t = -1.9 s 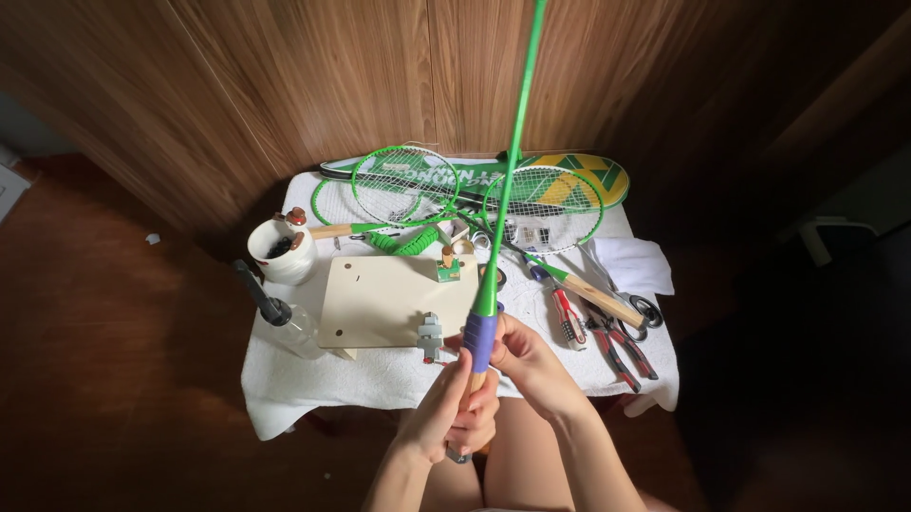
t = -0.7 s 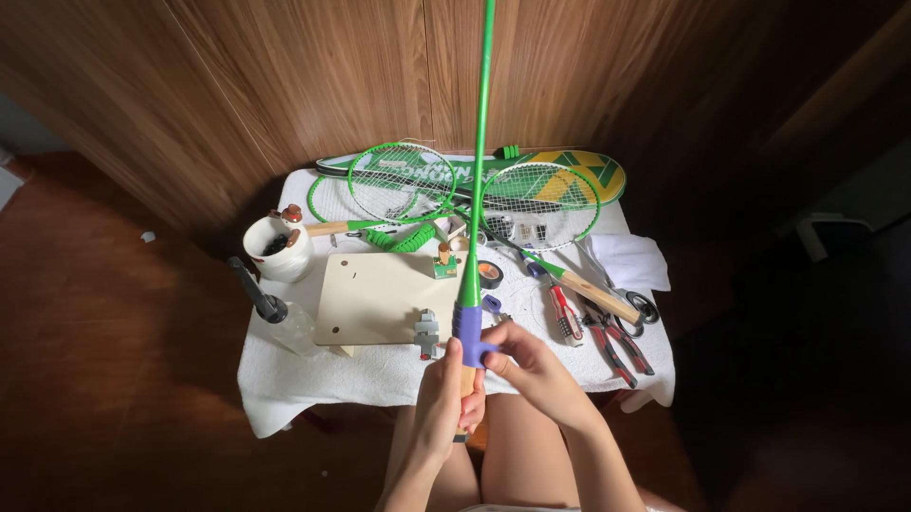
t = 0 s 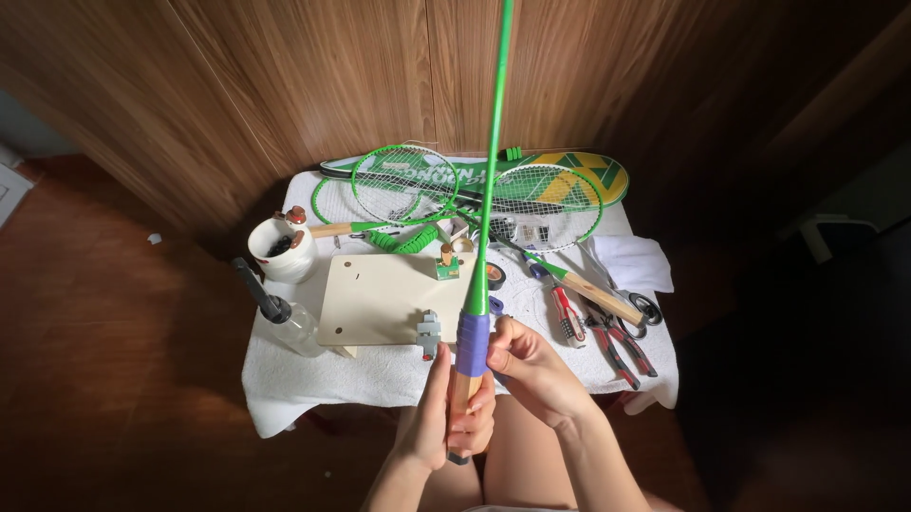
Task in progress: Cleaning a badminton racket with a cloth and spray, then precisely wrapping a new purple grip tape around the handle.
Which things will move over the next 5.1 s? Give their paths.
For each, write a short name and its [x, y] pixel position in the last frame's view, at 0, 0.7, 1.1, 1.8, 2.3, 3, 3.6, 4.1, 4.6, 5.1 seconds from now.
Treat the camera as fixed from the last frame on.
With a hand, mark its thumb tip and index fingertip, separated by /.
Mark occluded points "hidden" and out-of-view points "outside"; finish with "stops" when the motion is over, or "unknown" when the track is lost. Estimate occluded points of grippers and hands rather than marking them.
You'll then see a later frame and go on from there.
green badminton racket: [487, 213] [507, 206] [495, 201] [483, 218] [497, 213] [500, 208] [462, 213] [482, 217] [501, 218] [431, 207]
purple grip tape: [473, 344] [488, 331] [485, 330] [482, 333] [484, 342] [488, 328] [474, 333] [478, 347] [492, 355] [495, 342]
left hand: [436, 344]/[469, 407] [463, 346]/[494, 372] [464, 347]/[490, 390] [455, 341]/[486, 383] [459, 354]/[487, 401] [490, 358]/[496, 388] [448, 342]/[479, 385] [448, 351]/[478, 408] [456, 372]/[487, 429] [444, 254]/[459, 224]
right hand: [491, 351]/[501, 357] [489, 356]/[470, 342] [500, 346]/[485, 328] [502, 347]/[512, 358] [500, 353]/[500, 354] [488, 353]/[480, 331] [505, 354]/[513, 361] [497, 354]/[506, 358] [505, 379]/[474, 350] [492, 372]/[493, 329]

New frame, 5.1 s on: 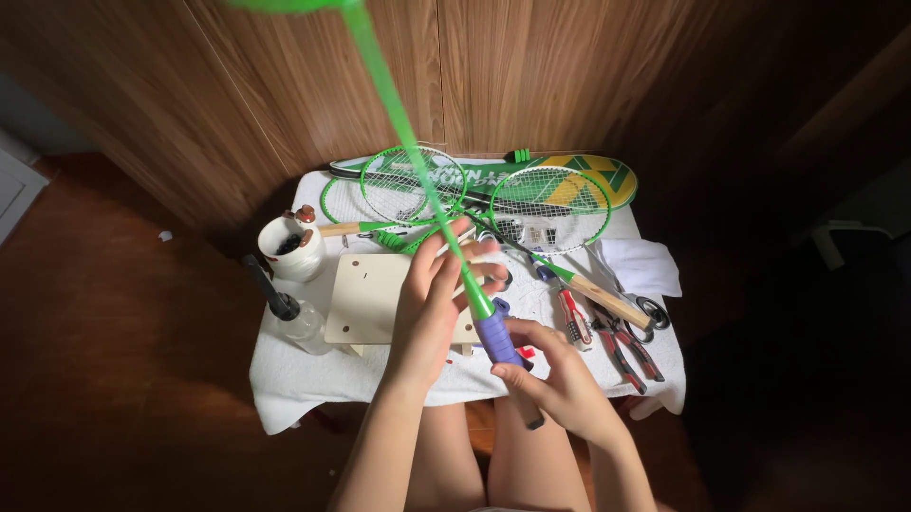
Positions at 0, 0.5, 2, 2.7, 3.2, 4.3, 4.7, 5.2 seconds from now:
green badminton racket: [436, 206] [392, 207] [427, 203] [420, 202] [422, 207] [393, 208] [397, 215] [408, 198]
purple grip tape: [498, 341] [491, 366] [505, 333] [498, 371] [499, 382] [484, 379] [489, 394] [501, 335]
left hand: [448, 253]/[463, 223] [420, 232]/[442, 268] [493, 282]/[493, 259] [472, 269]/[478, 306] [473, 281]/[476, 318] [424, 260]/[447, 295] [438, 272]/[453, 312] [471, 243]/[480, 271]
right hand: [495, 371]/[497, 328] [506, 397]/[508, 375] [499, 346]/[515, 344] [508, 371]/[525, 372] [514, 356]/[513, 363] [509, 374]/[517, 378] [507, 360]/[480, 370] [505, 350]/[533, 347]

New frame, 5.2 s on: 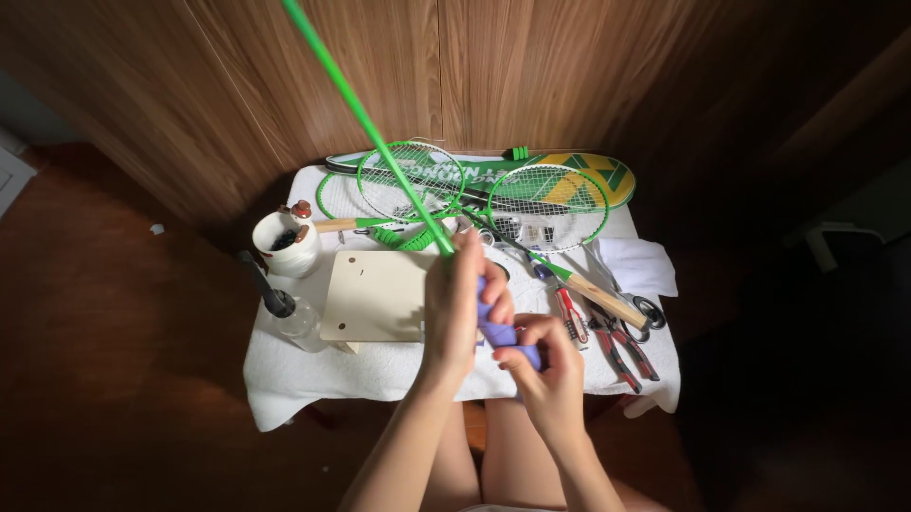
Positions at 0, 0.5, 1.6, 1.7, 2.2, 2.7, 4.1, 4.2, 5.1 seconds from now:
green badminton racket: [408, 192] [415, 187] [401, 186] [407, 188] [416, 197] [398, 191] [414, 147] [419, 149] [426, 152]
purple grip tape: [500, 333] [489, 355] [478, 343] [479, 350] [482, 357] [491, 356] [448, 291] [448, 292] [473, 289]
left hand: [471, 239]/[480, 268] [461, 234]/[466, 277] [447, 227]/[456, 261] [444, 228]/[453, 263] [459, 242]/[461, 276] [447, 254]/[449, 289] [437, 179]/[440, 203] [443, 184]/[445, 206] [449, 197]/[464, 218]
right hand: [503, 347]/[531, 345] [523, 347]/[530, 360] [493, 359]/[520, 365] [501, 355]/[521, 363] [509, 348]/[518, 358] [518, 340]/[498, 344] [468, 296]/[474, 300] [469, 298]/[476, 302] [496, 305]/[494, 316]

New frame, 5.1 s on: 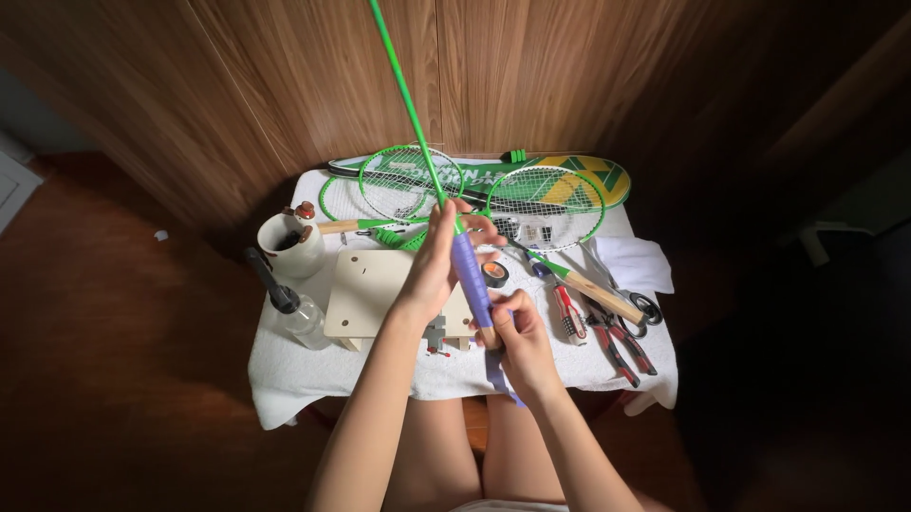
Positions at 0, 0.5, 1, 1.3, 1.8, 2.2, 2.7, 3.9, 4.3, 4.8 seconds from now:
green badminton racket: [427, 156] [417, 171] [432, 170] [407, 172] [415, 173] [408, 173] [394, 183] [411, 163] [411, 172] [401, 182]
purple grip tape: [474, 289] [465, 310] [467, 318] [470, 309] [473, 303] [472, 304] [475, 317] [471, 310] [476, 319] [470, 334]
left hand: [450, 199]/[464, 219] [439, 220]/[449, 237] [453, 220]/[459, 238] [436, 215]/[448, 239] [446, 221]/[454, 233] [442, 210]/[448, 224] [431, 215]/[438, 242] [434, 198]/[450, 207] [431, 201]/[450, 220] [416, 209]/[439, 232]
right hand: [497, 304]/[496, 315] [475, 325]/[491, 327] [492, 331]/[499, 327] [491, 317]/[491, 325] [494, 312]/[488, 321] [492, 320]/[504, 327] [504, 313]/[499, 325] [499, 327]/[509, 328] [501, 325]/[507, 333] [497, 327]/[483, 337]

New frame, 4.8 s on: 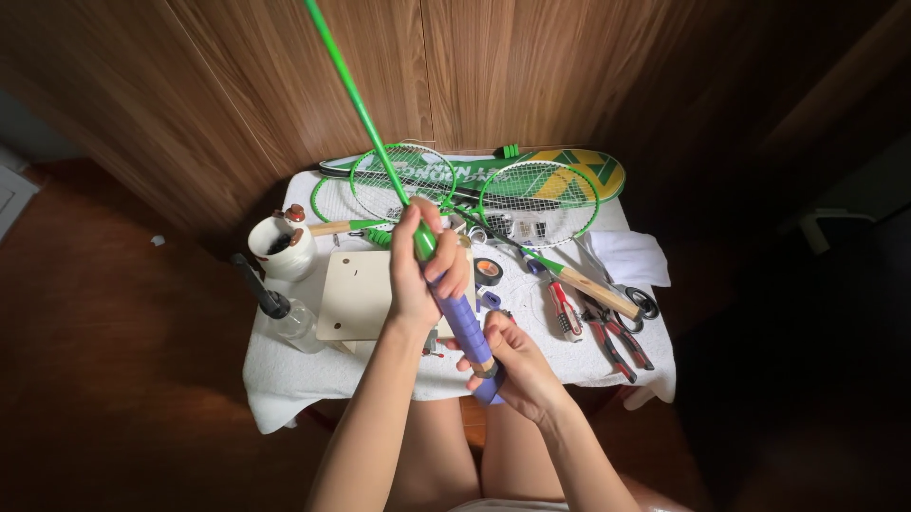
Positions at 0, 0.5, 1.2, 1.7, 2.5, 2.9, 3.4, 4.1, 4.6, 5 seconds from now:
green badminton racket: [393, 178] [407, 167] [399, 171] [417, 171] [388, 169] [394, 172] [419, 163] [379, 163] [368, 168] [413, 163]
purple grip tape: [467, 330] [474, 312] [477, 324] [468, 309] [466, 327] [472, 336] [469, 290] [456, 316] [458, 321] [465, 285]
left hand: [408, 205]/[432, 227] [440, 194]/[456, 232] [431, 200]/[447, 243] [447, 216]/[470, 239] [418, 205]/[436, 239] [426, 217]/[440, 253] [433, 205]/[453, 216] [397, 182]/[416, 215] [384, 190]/[404, 227] [426, 191]/[452, 206]
right hand: [494, 322]/[480, 332] [483, 334]/[501, 331] [499, 322]/[510, 333] [495, 329]/[494, 338] [497, 331]/[503, 336] [494, 329]/[495, 338] [487, 331]/[501, 334] [493, 329]/[506, 339] [493, 325]/[487, 339] [479, 335]/[494, 340]

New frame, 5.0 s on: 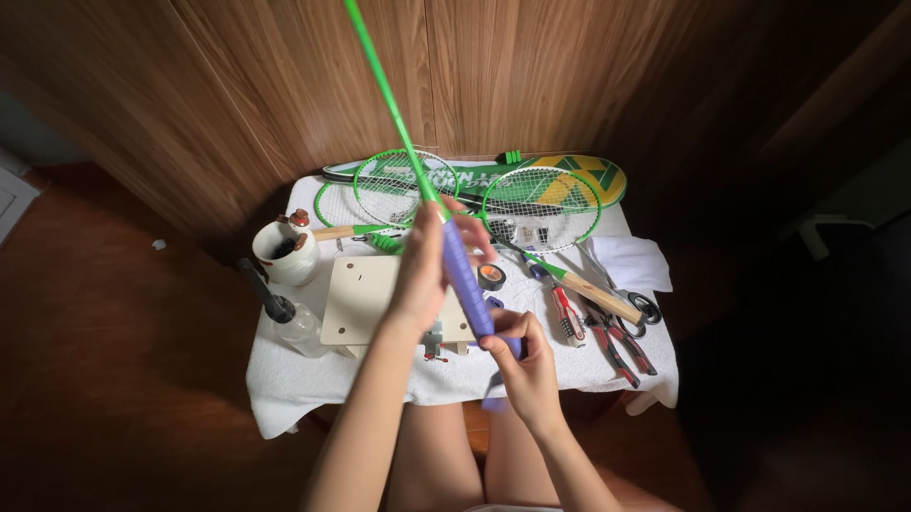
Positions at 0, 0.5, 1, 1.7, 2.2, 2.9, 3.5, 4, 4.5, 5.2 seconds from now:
green badminton racket: [419, 171] [413, 162] [401, 163] [399, 164] [447, 167] [435, 161] [422, 163] [422, 164] [402, 159] [407, 163]
purple grip tape: [468, 292] [469, 326] [462, 326] [460, 332] [467, 314] [471, 325] [472, 326] [461, 303] [467, 326] [464, 326]
left hand: [432, 199]/[457, 213] [437, 193]/[451, 225] [420, 199]/[440, 228] [415, 200]/[433, 235] [451, 211]/[476, 223] [461, 212]/[470, 213] [447, 217]/[466, 214] [413, 218]/[476, 207] [427, 212]/[453, 218] [425, 213]/[449, 227]
right hand: [483, 342]/[498, 347] [508, 335]/[520, 344] [498, 337]/[511, 342] [489, 342]/[498, 350] [481, 355]/[493, 359] [493, 338]/[500, 344] [493, 333]/[498, 343] [492, 343]/[496, 344] [498, 340]/[512, 348] [496, 335]/[508, 347]

